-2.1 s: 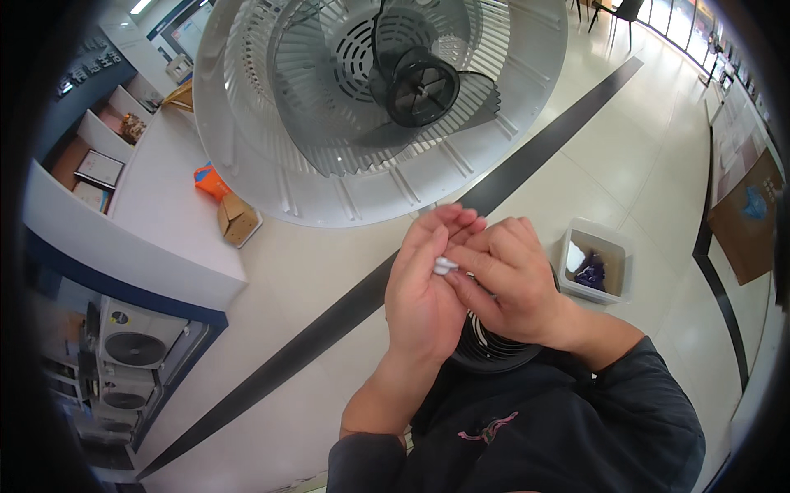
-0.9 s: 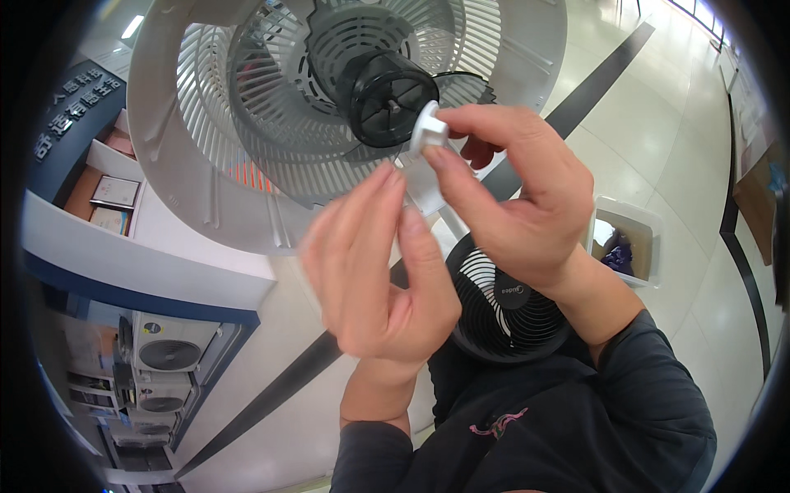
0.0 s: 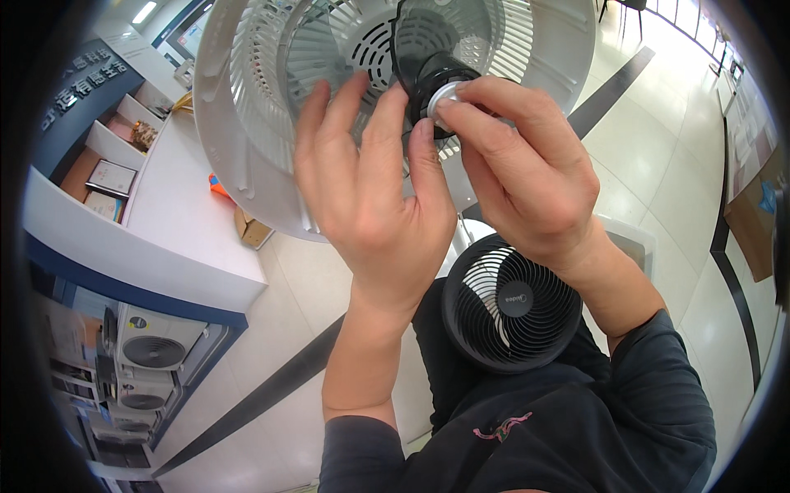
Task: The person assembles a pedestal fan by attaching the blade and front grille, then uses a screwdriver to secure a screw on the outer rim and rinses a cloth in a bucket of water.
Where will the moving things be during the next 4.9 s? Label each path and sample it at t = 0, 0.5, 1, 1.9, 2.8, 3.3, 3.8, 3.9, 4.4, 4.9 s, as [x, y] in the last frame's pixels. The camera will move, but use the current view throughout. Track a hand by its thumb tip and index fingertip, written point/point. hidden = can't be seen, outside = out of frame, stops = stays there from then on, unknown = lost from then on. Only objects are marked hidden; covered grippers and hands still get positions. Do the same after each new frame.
white plastic blade nut: [446, 105] [455, 105] [452, 100] [452, 106] [452, 106] [452, 99] [437, 113] [444, 106] [437, 111] [431, 115]
translucent gray fan blade: [423, 84] [430, 81] [428, 81] [431, 83] [429, 82] [433, 75] [416, 93] [421, 89] [441, 43] [414, 95]
left hand: [414, 123]/[397, 88] [417, 127]/[397, 95] [421, 127]/[401, 95] [422, 133]/[398, 110] [411, 128]/[383, 102] [410, 92]/[408, 71] [390, 193]/[391, 185] [359, 166]/[339, 143] [448, 114]/[453, 51] [389, 155]/[350, 116]
right hand: [470, 135]/[462, 107] [471, 124]/[478, 85] [471, 128]/[466, 96] [483, 129]/[470, 99] [485, 138]/[470, 103] [471, 168]/[460, 134] [461, 134]/[475, 130] [478, 130]/[484, 124] [485, 132]/[492, 129] [477, 144]/[477, 138]

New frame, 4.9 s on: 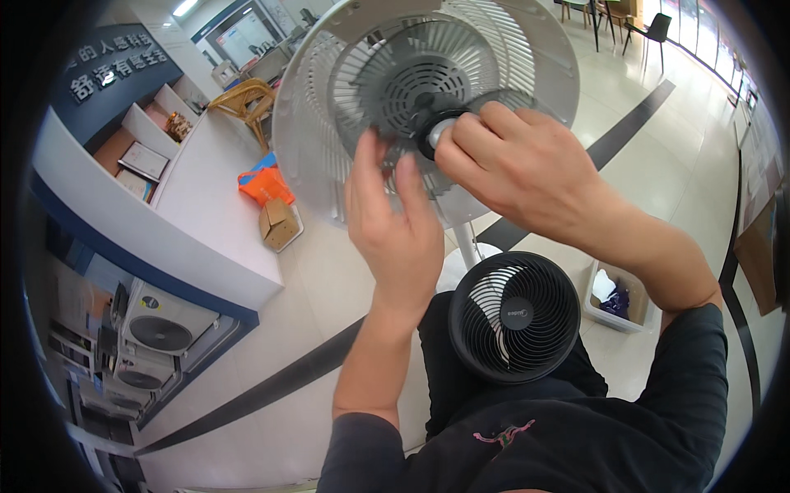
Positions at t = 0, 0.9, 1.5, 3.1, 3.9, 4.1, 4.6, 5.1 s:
left hand: [406, 162]/[379, 130] [409, 175]/[366, 157] [399, 185]/[312, 149] [379, 141]/[352, 110] [372, 108]/[377, 98] [379, 120]/[384, 110] [383, 128]/[387, 120] [391, 125]/[387, 109]
right hand: [476, 159]/[474, 153] [457, 137]/[479, 145] [475, 155]/[492, 144] [452, 168]/[454, 154] [452, 160]/[477, 154] [461, 157]/[481, 170] [451, 154]/[469, 163] [475, 164]/[463, 142]

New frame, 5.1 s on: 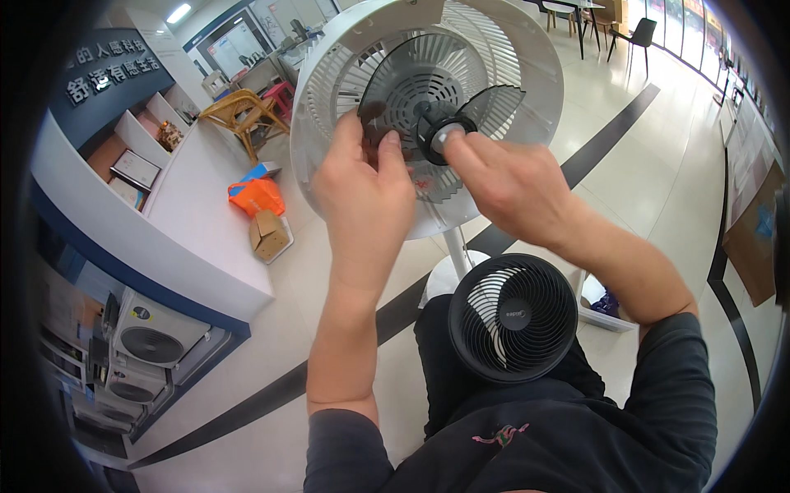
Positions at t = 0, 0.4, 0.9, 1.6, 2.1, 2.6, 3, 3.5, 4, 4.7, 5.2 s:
left hand: [393, 132]/[390, 117] [399, 128]/[390, 100] [391, 139]/[378, 100] [399, 157]/[377, 130] [399, 162]/[380, 135] [420, 181]/[391, 158] [422, 184]/[393, 161] [395, 161]/[360, 119] [402, 127]/[394, 108] [448, 225]/[439, 204] [377, 142]/[372, 123]
right hand: [471, 169]/[461, 148] [474, 166]/[484, 163] [458, 163]/[467, 156] [453, 152]/[474, 162] [474, 166]/[483, 157] [456, 134]/[452, 171] [453, 160]/[479, 166] [479, 174]/[483, 154] [467, 177]/[458, 149] [467, 179]/[469, 159] [455, 178]/[463, 170]

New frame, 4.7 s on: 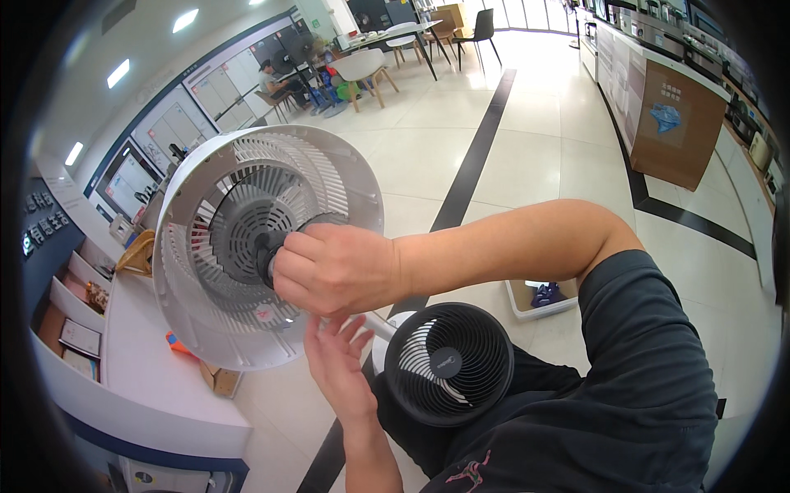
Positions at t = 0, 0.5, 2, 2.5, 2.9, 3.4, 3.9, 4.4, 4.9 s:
left hand: [319, 334]/[312, 314] [231, 293]/[225, 274] [237, 262]/[228, 247] [297, 342]/[259, 336] [277, 303]/[271, 289] [260, 300]/[246, 293] [272, 313]/[265, 299] [280, 296]/[252, 302] [271, 294]/[247, 299]
right hand: [313, 291]/[303, 277] [303, 295]/[303, 288] [303, 291]/[297, 283] [304, 286]/[298, 281] [306, 284]/[298, 277] [305, 280]/[288, 268] [308, 303]/[290, 278] [306, 298]/[292, 283] [307, 280]/[287, 274]

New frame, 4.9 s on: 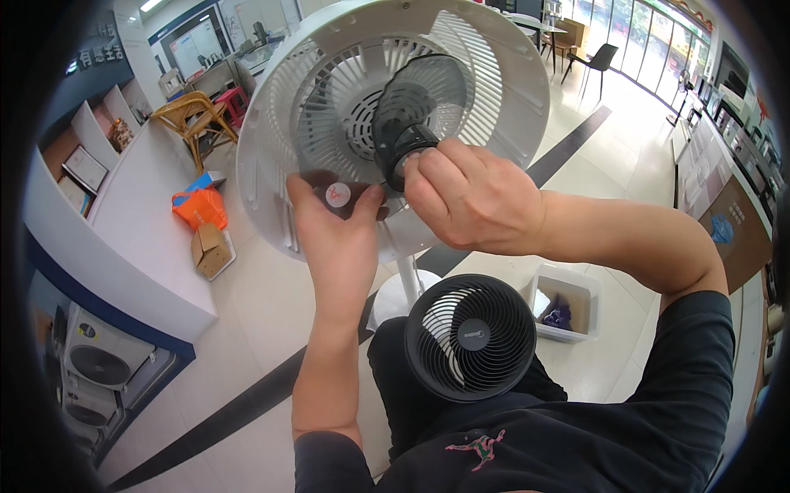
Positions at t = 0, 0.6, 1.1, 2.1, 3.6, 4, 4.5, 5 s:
left hand: [378, 184]/[342, 176] [363, 182]/[327, 165] [388, 190]/[383, 174] [387, 176]/[389, 179] [379, 167]/[378, 175] [384, 172]/[380, 168] [382, 176]/[375, 169] [340, 257]/[337, 250]
right hand: [434, 189]/[424, 170] [431, 188]/[424, 172] [433, 185]/[430, 159] [440, 184]/[425, 157] [439, 187]/[417, 163] [440, 184]/[422, 163] [443, 178]/[417, 158] [499, 239]/[491, 219]

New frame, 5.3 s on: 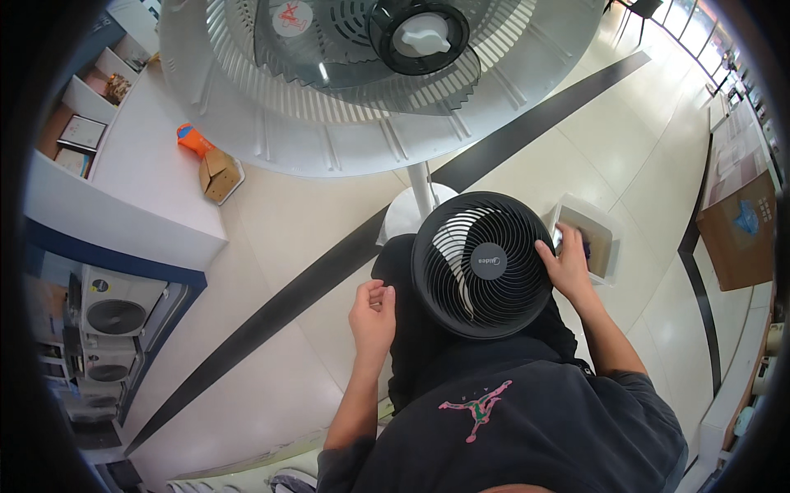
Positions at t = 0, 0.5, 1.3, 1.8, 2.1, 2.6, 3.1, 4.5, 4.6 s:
black round front grille: [485, 263] [485, 262] [483, 265] [492, 264] [476, 242] [496, 299] [479, 149] [414, 36] [409, 37]
left hand: [387, 285]/[381, 281] [422, 273]/[404, 254] [422, 284]/[402, 262] [430, 293]/[398, 261] [443, 326]/[418, 288] [456, 335]/[453, 307] [390, 282]/[350, 224] [331, 156]/[247, 145] [330, 156]/[247, 143]
right hand: [542, 240]/[557, 222] [502, 226]/[509, 180] [533, 214]/[545, 212] [567, 222]/[553, 231] [577, 240]/[553, 229] [549, 314]/[542, 260] [634, 125]/[615, 95] outside outside

